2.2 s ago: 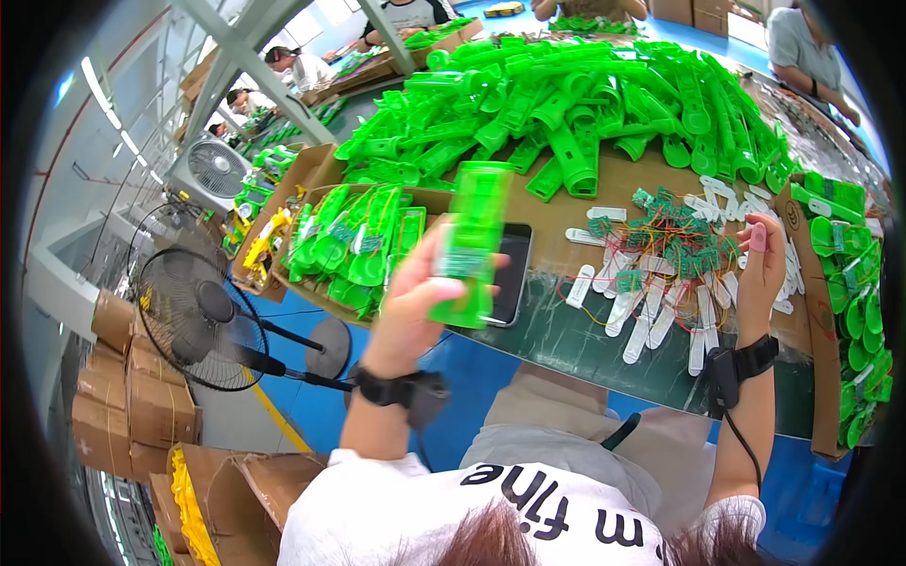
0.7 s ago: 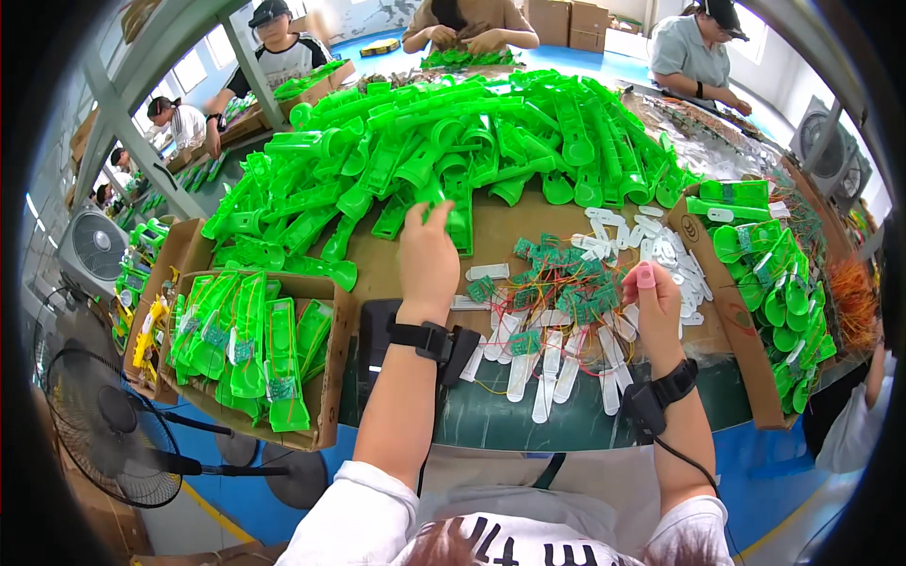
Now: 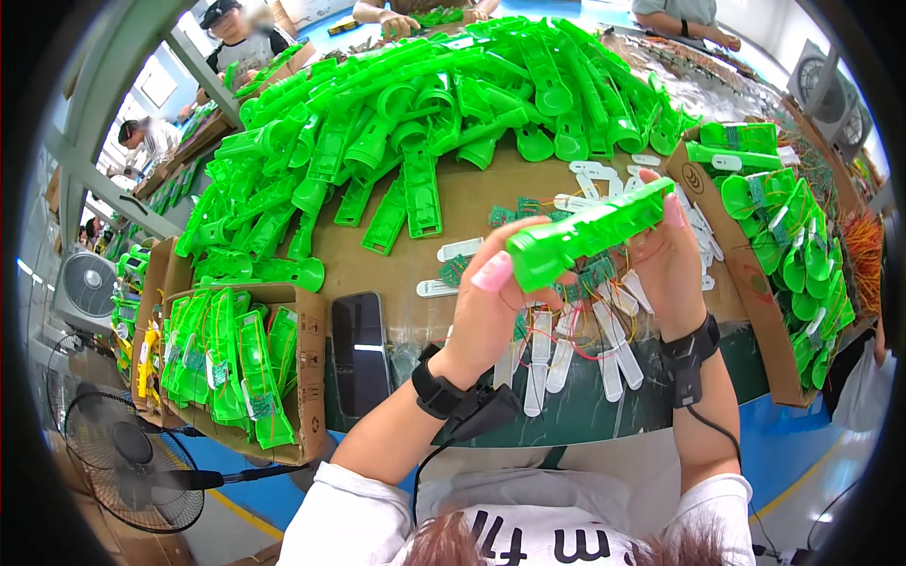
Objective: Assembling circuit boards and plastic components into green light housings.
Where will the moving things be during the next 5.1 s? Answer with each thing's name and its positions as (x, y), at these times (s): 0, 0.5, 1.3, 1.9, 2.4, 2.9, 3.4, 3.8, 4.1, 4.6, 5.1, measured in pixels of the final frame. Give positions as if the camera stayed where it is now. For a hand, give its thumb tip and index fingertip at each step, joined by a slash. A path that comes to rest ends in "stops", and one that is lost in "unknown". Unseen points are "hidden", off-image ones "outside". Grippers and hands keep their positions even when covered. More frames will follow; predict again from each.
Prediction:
green plastic housing: (587, 233) (515, 248) (511, 244) (524, 258) (499, 245) (507, 252) (516, 246) (520, 253) (524, 257) stops
white oval plastic piece: hidden hidden (648, 239) (684, 273) (605, 234) stops
left hand: (498, 245)/(539, 224) (527, 261)/(541, 217) (505, 244)/(531, 219) (526, 265)/(553, 275) (497, 250)/(533, 261) (508, 257)/(536, 267) (524, 259)/(538, 244) (532, 264)/(543, 254) (534, 268)/(546, 260) (537, 272)/(549, 251) (528, 277)/(541, 255)
right hand: (672, 194)/(640, 173) (704, 192)/(689, 187) (649, 259)/(648, 250) (677, 280)/(668, 265) (609, 234)/(611, 220) (650, 460)/(655, 460) unknown

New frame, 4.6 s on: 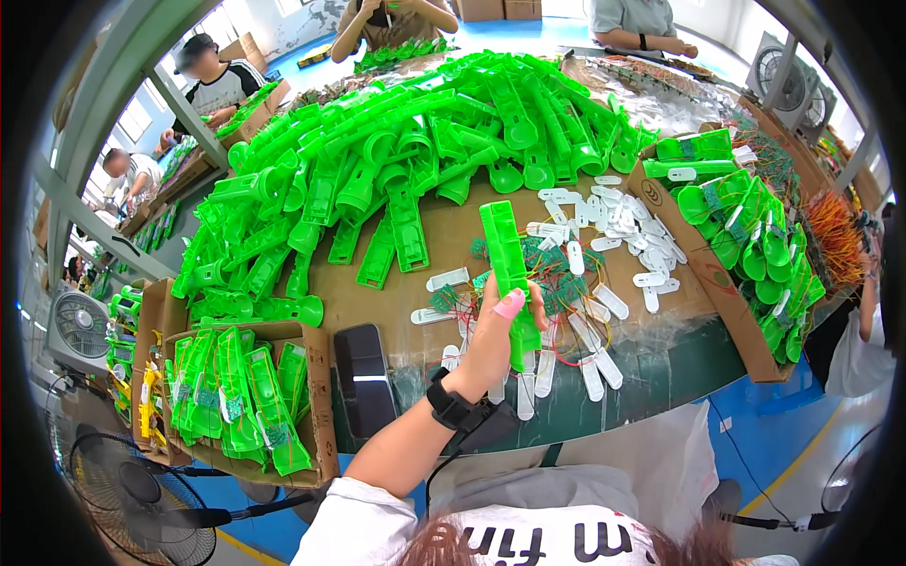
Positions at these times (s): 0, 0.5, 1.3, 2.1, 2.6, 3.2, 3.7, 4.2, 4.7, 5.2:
white oval plastic piece: (650, 279) (650, 279) (650, 279) (650, 279) (650, 279) (648, 279) (619, 259) (555, 294) (551, 276) (539, 293)
left hand: (518, 293)/(526, 274) (511, 298)/(520, 278) (525, 292)/(535, 271) (526, 296)/(526, 257) (527, 294)/(527, 258) (520, 311)/(541, 275) (525, 312)/(498, 242) (524, 309)/(500, 241) (516, 302)/(488, 242) (517, 302)/(487, 237)

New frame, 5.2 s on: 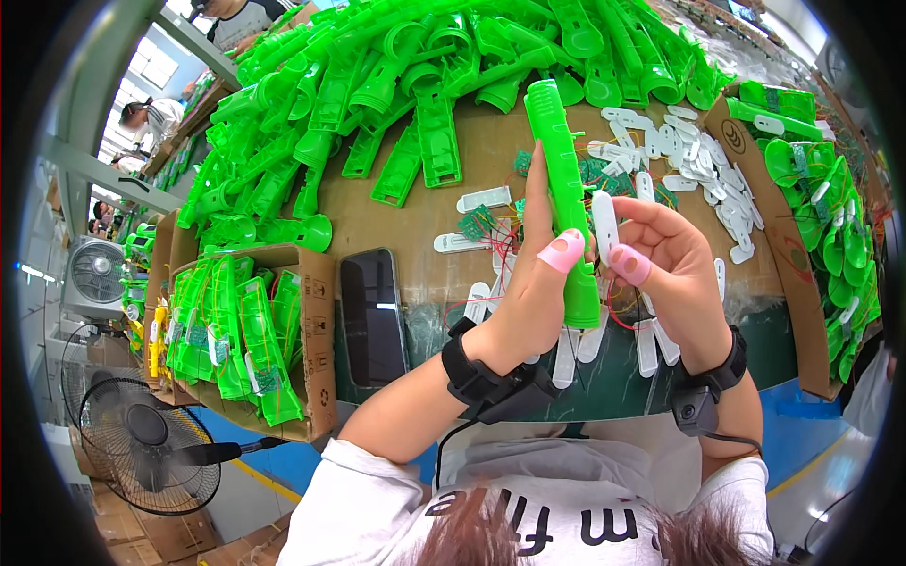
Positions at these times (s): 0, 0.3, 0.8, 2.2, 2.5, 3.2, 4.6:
green plastic housing: (565, 202) (571, 205) (571, 204) (496, 168) (511, 175) (511, 178) (617, 173)
white oval plastic piece: (604, 228) (597, 236) (602, 234) (529, 221) (554, 244) (557, 251) (595, 213)
wired circuit board with white strip: hidden hidden hidden (729, 190) (648, 230) (631, 227) (619, 233)
left hand: (575, 236)/(539, 147) (578, 237)/(550, 155) (591, 247)/(545, 157) (588, 223)/(521, 139) (622, 255)/(554, 147) (614, 249)/(576, 188) (588, 229)/(581, 154)
right hand: (623, 250)/(608, 211) (616, 264)/(604, 208) (616, 266)/(608, 212) (740, 190)/(734, 158) (663, 226)/(656, 198) (642, 228)/(643, 208) (644, 234)/(638, 222)

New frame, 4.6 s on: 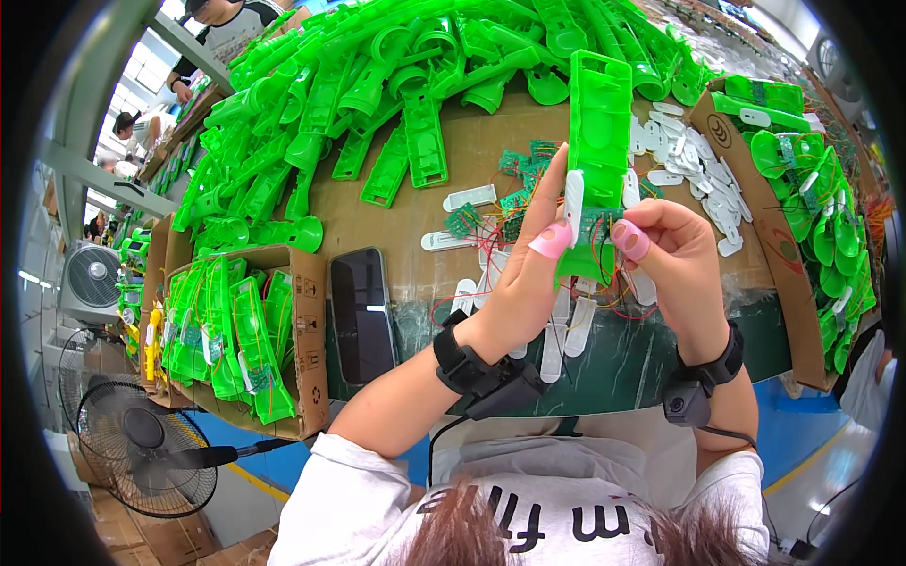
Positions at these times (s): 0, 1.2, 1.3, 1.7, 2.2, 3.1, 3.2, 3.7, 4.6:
green plastic housing: (596, 167) (587, 167) (589, 168) (596, 175) (599, 171) (606, 172) (599, 169) (639, 174) (560, 225)
white oval plastic piece: (573, 207) (561, 209) (563, 211) (565, 218) (571, 213) (566, 220) (566, 218) (595, 225) (548, 282)
wired circuit board with white strip: (600, 226) (590, 223) (590, 225) (594, 235) (595, 230) (591, 234) (593, 232) (615, 240) (580, 282)
left hand: (568, 223)/(561, 150) (588, 232)/(552, 154) (586, 233)/(549, 151) (595, 244)/(560, 157) (600, 236)/(569, 155) (587, 241)/(591, 186) (588, 240)/(592, 183) (600, 260)/(601, 194) (537, 190)/(572, 170)
right hand: (625, 227)/(619, 216) (622, 227)/(614, 228) (630, 215)/(617, 213) (628, 234)/(601, 227) (627, 230)/(599, 223) (615, 238)/(599, 230) (620, 233)/(600, 224) (625, 239)/(612, 197) (614, 257)/(581, 235)

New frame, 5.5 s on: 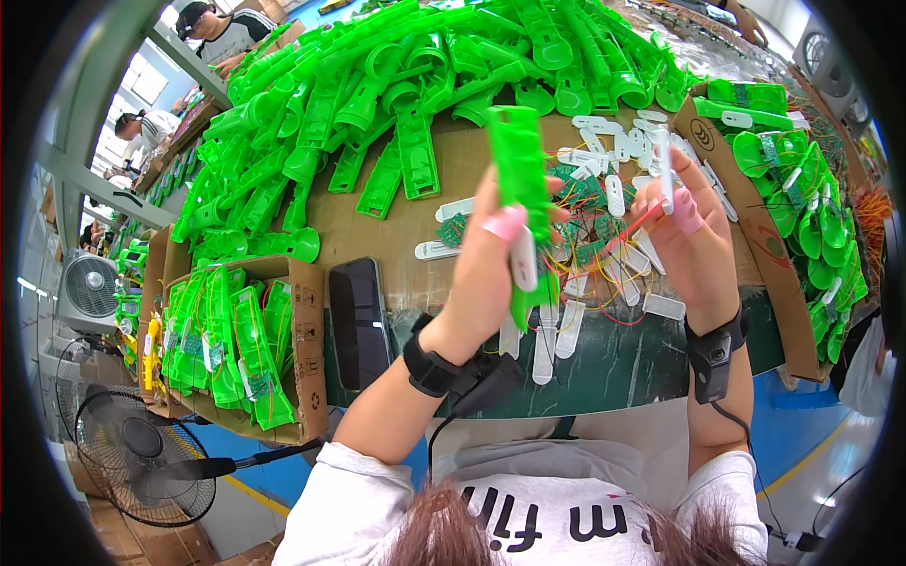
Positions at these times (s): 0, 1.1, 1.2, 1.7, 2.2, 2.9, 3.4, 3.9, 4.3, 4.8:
green plastic housing: (524, 212) (575, 248) (576, 248) (595, 258) (616, 237) (576, 231) (159, 330) (189, 328) (179, 330) (179, 330)
white oval plastic piece: (524, 258) (565, 301) (565, 301) (568, 316) (595, 282) hidden hidden hidden hidden hidden
wired circuit board with white strip: (549, 259) (592, 286) (593, 286) hidden hidden (565, 283) (158, 376) (170, 359) (177, 349) (177, 349)
green plastic housing: (418, 153) (418, 153) (418, 153) (418, 153) (418, 153) (418, 153) (418, 153) (418, 153) (418, 153) (409, 132)
left hand: (511, 204)/(529, 164) (585, 260)/(596, 206) (586, 261)/(597, 208) (602, 273)/(576, 191) (612, 296)/(597, 199) (568, 234)/(595, 207) (156, 362)/(147, 327) (169, 327)/(151, 320) (450, 184)/(435, 190) (444, 179)/(404, 157)
right hand: (686, 193)/(655, 155) (662, 195)/(643, 174) (661, 194)/(642, 173) (647, 190)/(635, 176) (668, 178)/(659, 165) (680, 172)/(658, 168) (674, 170)/(646, 175) (665, 169)/(640, 174) (659, 172)/(632, 182) (657, 178)/(627, 193)

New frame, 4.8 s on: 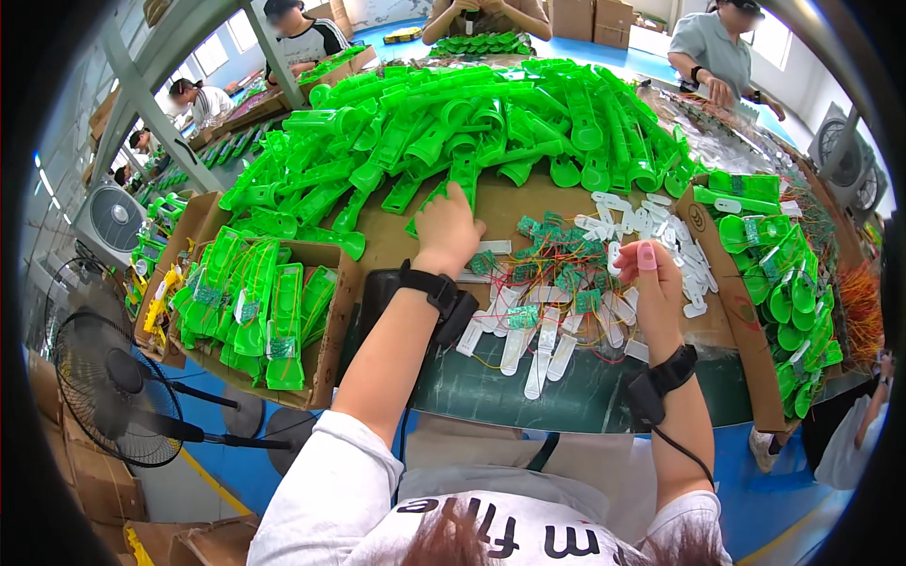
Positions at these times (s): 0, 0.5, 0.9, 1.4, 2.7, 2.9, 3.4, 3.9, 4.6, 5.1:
green plastic housing: (463, 178) (425, 160) (617, 240) (622, 281) (552, 241) (531, 244) (541, 244) (539, 240) (553, 243) (558, 245)
white oval plastic piece: hidden hidden hidden hidden (670, 315) (670, 321) (669, 331) (664, 302) (575, 269) (568, 271)
left hand: (480, 224)/(452, 198) (441, 177)/(413, 158) (580, 289)/(587, 248) (574, 265)/(598, 261) (554, 246)/(577, 239) (538, 243)/(549, 230) (530, 259)/(565, 230) (531, 251)/(561, 228) (554, 262)/(541, 214) (567, 282)/(538, 221)
right hand: (647, 244)/(624, 255) (662, 240)/(637, 248) (667, 234)/(635, 234) (639, 255)/(623, 228) (583, 322)/(587, 311) (592, 306)/(594, 296) (666, 328)/(681, 320) (660, 296)/(664, 287) (583, 285)/(583, 252) (575, 294)/(575, 262)

